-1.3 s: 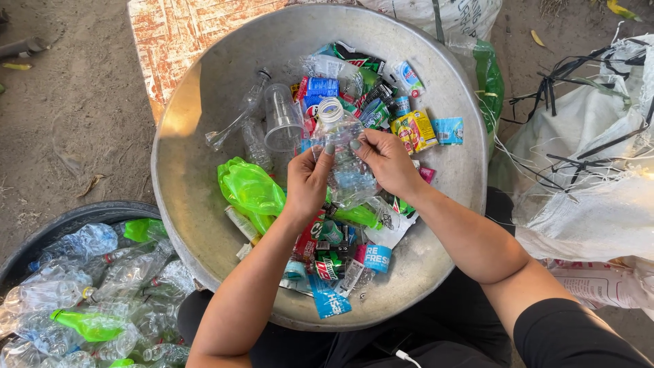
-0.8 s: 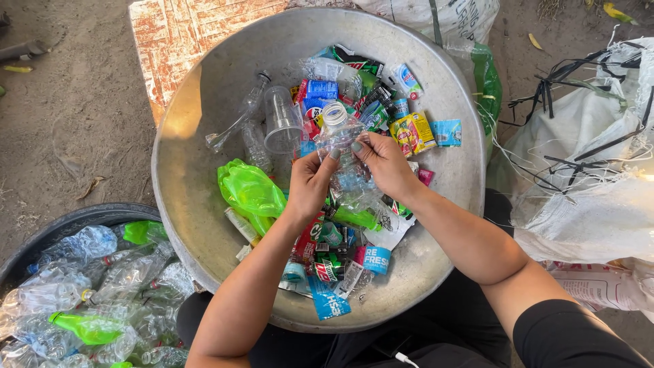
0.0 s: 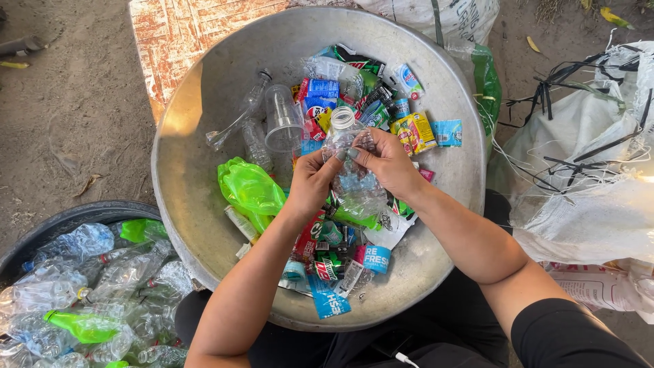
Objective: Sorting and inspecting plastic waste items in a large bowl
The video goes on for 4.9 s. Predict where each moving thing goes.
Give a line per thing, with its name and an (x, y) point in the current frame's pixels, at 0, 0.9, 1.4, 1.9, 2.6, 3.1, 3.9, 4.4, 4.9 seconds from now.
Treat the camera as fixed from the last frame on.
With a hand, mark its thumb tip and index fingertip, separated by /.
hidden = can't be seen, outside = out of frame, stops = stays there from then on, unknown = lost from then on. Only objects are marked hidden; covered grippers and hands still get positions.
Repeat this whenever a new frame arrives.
clear uncapped plastic bottle: (354, 166) (352, 176) (359, 178) (358, 184) (361, 188) (358, 188) (356, 186) (351, 170) (337, 156)
left hand: (344, 150)/(340, 176) (345, 147)/(341, 166) (351, 151)/(342, 172) (341, 140)/(337, 172) (343, 146)/(336, 177) (340, 144)/(326, 182) (358, 154)/(339, 186) (357, 151)/(337, 184) (338, 141)/(329, 169)
right hand: (351, 149)/(354, 150) (350, 144)/(347, 149) (365, 136)/(354, 143) (357, 138)/(350, 144) (359, 137)/(351, 159) (359, 132)/(358, 166) (362, 134)/(373, 167) (352, 144)/(356, 175) (341, 155)/(359, 181)

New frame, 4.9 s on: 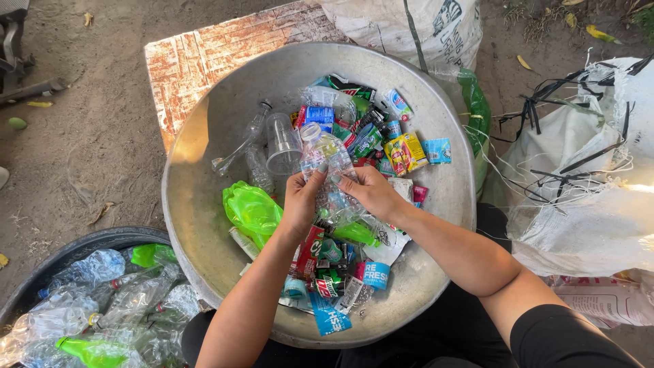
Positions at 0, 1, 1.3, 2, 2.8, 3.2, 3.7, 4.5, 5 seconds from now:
clear uncapped plastic bottle: (329, 177) (334, 179) (330, 172) (333, 170) (333, 162) (334, 162) (339, 163) (363, 210) (307, 246)
left hand: (330, 163)/(322, 189) (339, 173)/(328, 197) (338, 172)/(329, 197) (336, 168)/(330, 197) (331, 169)/(331, 196) (330, 171)/(330, 203) (327, 174)/(331, 205) (349, 233)/(362, 260) (290, 274)/(312, 295)
right hand: (333, 176)/(351, 199) (342, 172)/(358, 195) (346, 166)/(358, 190) (352, 166)/(358, 189) (356, 167)/(366, 188) (355, 168)/(367, 190) (363, 170)/(372, 193) (394, 218)/(403, 234) (340, 251)/(361, 263)

